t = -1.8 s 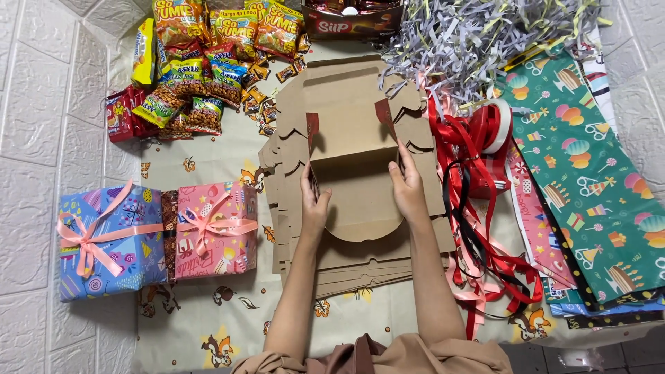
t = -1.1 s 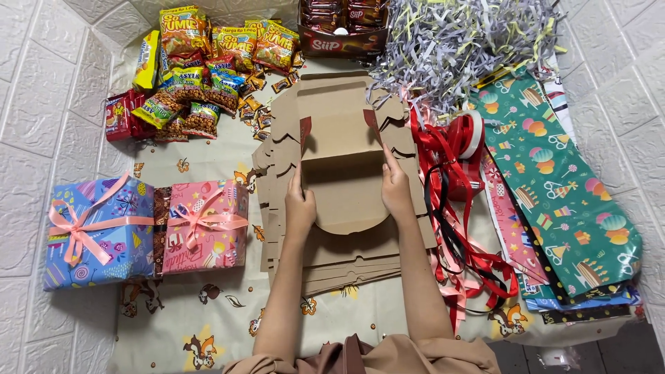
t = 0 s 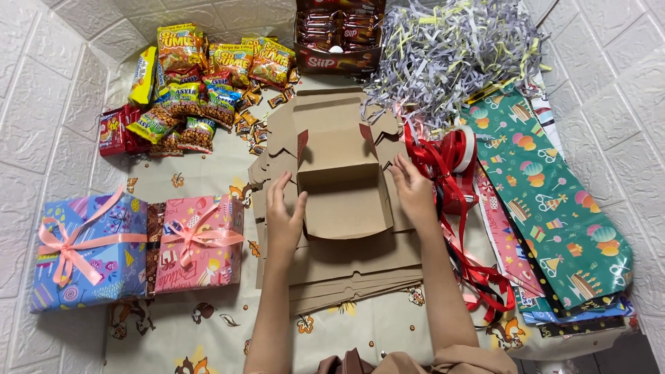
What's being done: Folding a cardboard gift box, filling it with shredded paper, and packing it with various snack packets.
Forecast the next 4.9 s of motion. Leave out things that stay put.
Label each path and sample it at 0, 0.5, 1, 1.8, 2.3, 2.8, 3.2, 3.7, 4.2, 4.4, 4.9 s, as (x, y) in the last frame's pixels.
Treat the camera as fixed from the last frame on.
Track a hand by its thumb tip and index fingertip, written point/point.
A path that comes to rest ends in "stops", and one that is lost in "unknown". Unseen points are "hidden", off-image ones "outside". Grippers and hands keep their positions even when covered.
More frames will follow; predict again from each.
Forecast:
clump of shredded paper: hidden hidden hidden (427, 55) (411, 66) (397, 14) (353, 17) (312, 68) (268, 87) (281, 93) (363, 176)
left hand: (304, 191)/(291, 171) (351, 196)/(362, 180) (365, 160)/(373, 154) (436, 88)/(422, 3) (395, 55)/(400, 52) outside outside outside (207, 77)/(219, 60) (249, 80)/(263, 51) (342, 205)/(346, 147)
right hand: (393, 168)/(399, 154) (462, 58)/(484, 19) (461, 56)/(460, 43) (438, 61)/(425, 26) (414, 115)/(412, 46) (454, 76)/(446, 69) (455, 96)/(465, 42) (390, 113)/(386, 103) (404, 115)/(393, 108) (406, 101)/(406, 92) (404, 148)/(410, 148)

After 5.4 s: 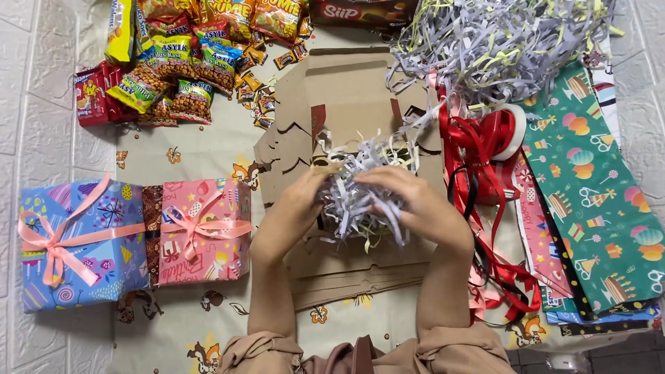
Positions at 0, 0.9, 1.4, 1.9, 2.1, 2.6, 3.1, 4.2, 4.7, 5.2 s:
clump of shredded paper: (366, 189) (368, 187) (371, 183) (379, 191) (386, 187) (374, 185) (374, 187) (377, 193) (366, 195) (368, 196)
small tuft of paper shreds: hidden hidden hidden hidden hidden hidden hidden (432, 124) (376, 190) hidden
left hand: (319, 203)/(336, 169) (341, 195)/(347, 166) (363, 219)/(372, 162) (352, 196)/(364, 184) (348, 191)/(365, 180) (347, 195)/(362, 180) (348, 197)/(362, 182) (349, 196)/(376, 165) (345, 188)/(349, 150) (360, 196)/(379, 173)
right hand: (369, 207)/(357, 183) (383, 203)/(367, 175) (371, 203)/(358, 188) (399, 180)/(399, 175) (417, 166)/(426, 164) unknown

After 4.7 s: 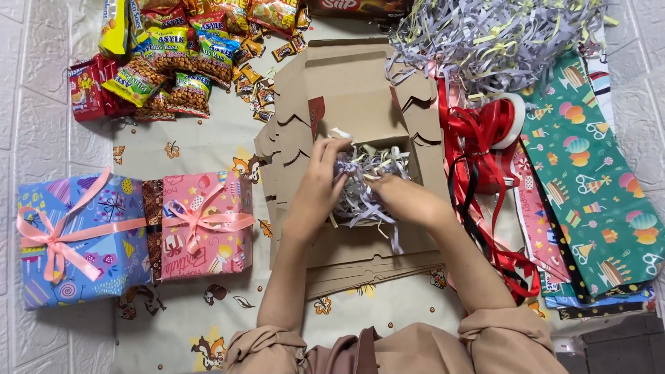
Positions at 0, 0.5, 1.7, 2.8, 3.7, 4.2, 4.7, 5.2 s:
left hand: (346, 177)/(351, 139) (361, 185)/(379, 161) (321, 218)/(306, 176) (353, 202)/(375, 186) (350, 198)/(370, 161) (336, 157)/(326, 143) (340, 206)/(346, 210) (327, 216)/(351, 192)
right hand: (389, 197)/(370, 191) (411, 204)/(411, 197) (388, 234)/(385, 221) (382, 218)/(373, 216) (412, 242)/(430, 200) (405, 210)/(407, 178) (366, 213)/(358, 203) (386, 210)/(371, 198)

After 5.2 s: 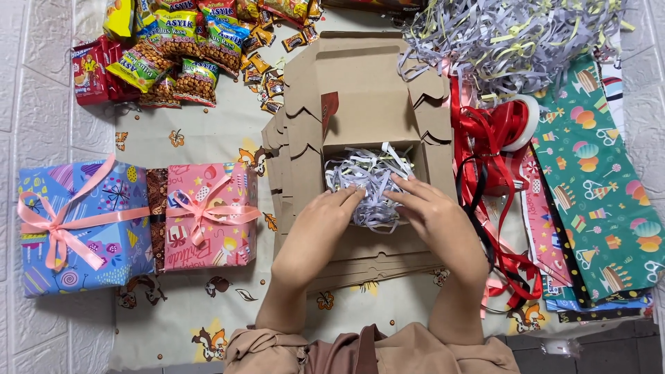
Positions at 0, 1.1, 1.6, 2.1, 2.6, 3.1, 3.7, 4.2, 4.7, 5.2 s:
yellow Walens Choco Soes packet: (120, 16) (120, 16) (120, 16) (120, 16) (120, 16) (120, 16) outside (73, 1) (321, 220) (405, 206)
left hand: (338, 214)/(364, 190) (335, 204)/(341, 184) (311, 280)/(320, 263) (234, 275)/(230, 259) (203, 246)/(206, 226) (130, 212)/(132, 194) (128, 195)/(128, 177) (130, 176)/(137, 151) (244, 221)/(250, 152) (328, 236)/(309, 200)
right hand: (398, 210)/(383, 197) (362, 218)/(353, 195) (397, 213)/(392, 204) (277, 121)/(272, 109) (147, 50)/(138, 45) (151, 41)/(130, 33) (109, 17)/outside outside (389, 211)/(383, 183) (463, 169)/(465, 146)

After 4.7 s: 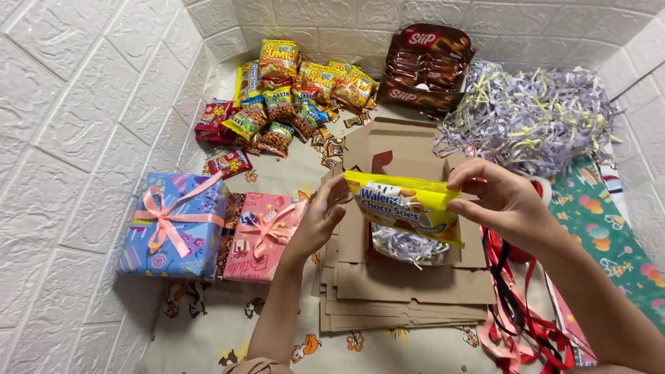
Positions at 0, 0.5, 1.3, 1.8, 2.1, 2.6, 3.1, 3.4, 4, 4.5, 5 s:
yellow Walens Choco Soes packet: (403, 207) (450, 232) (417, 242) (414, 240) stops
yellow-orange So Yumie packet: (353, 88) (353, 88) (353, 88) (353, 88) (353, 88) (353, 88) (353, 88) (360, 92) (368, 82) (397, 179) (411, 190)
left hand: (346, 206)/(347, 174) (385, 253)/(370, 228) (381, 266)/(375, 236) (377, 263)/(366, 236) (361, 249)/(360, 230) (373, 214)/(382, 203) (366, 209)/(374, 197) (359, 202)/(367, 193) (347, 193)/(356, 187) (381, 208)/(369, 190) (399, 219)/(379, 189)
right hand: (451, 204)/(448, 185) (495, 207)/(495, 193) (411, 255)/(399, 233) (407, 249)/(396, 224) (408, 249)/(397, 228) (388, 127)/(382, 124) (361, 119)/(351, 111) (357, 117)/(356, 107) (375, 105)/(375, 94) (410, 230)/(408, 211) (428, 229)/(436, 214)

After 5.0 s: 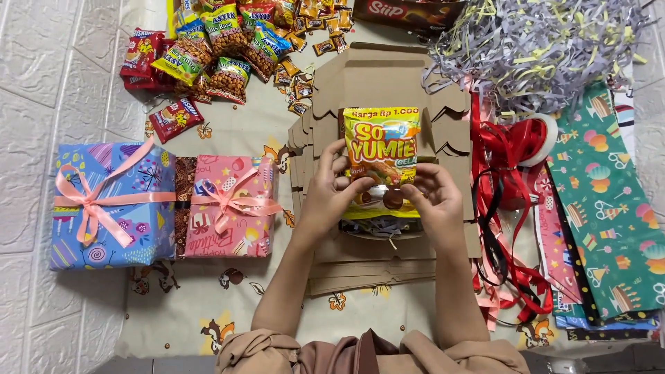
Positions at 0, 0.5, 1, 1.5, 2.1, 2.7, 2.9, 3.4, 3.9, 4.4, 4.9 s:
yellow-orange So Yumie packet: (381, 146) (392, 153) (420, 186) (440, 193) (416, 163) (374, 201) (374, 202) (368, 206) (370, 208) (364, 205) (342, 217)
left hand: (369, 181)/(346, 140) (367, 185)/(356, 145) (362, 209)/(382, 159) (392, 215)/(414, 181) (386, 196)/(372, 154) (346, 186)/(336, 167) (347, 185)/(337, 166) (347, 187)/(336, 167) (346, 188)/(333, 167) (311, 180)/(313, 156) (280, 183)/(282, 159)
right hand: (404, 186)/(415, 165) (420, 199)/(428, 161) (536, 162)/(538, 167) (448, 165)/(455, 166) (425, 186)/(441, 141) (381, 219)/(381, 178) (377, 240)/(356, 202) (372, 232)/(351, 204) (362, 234)/(351, 203) (364, 218)/(351, 192) (348, 225)/(338, 202)

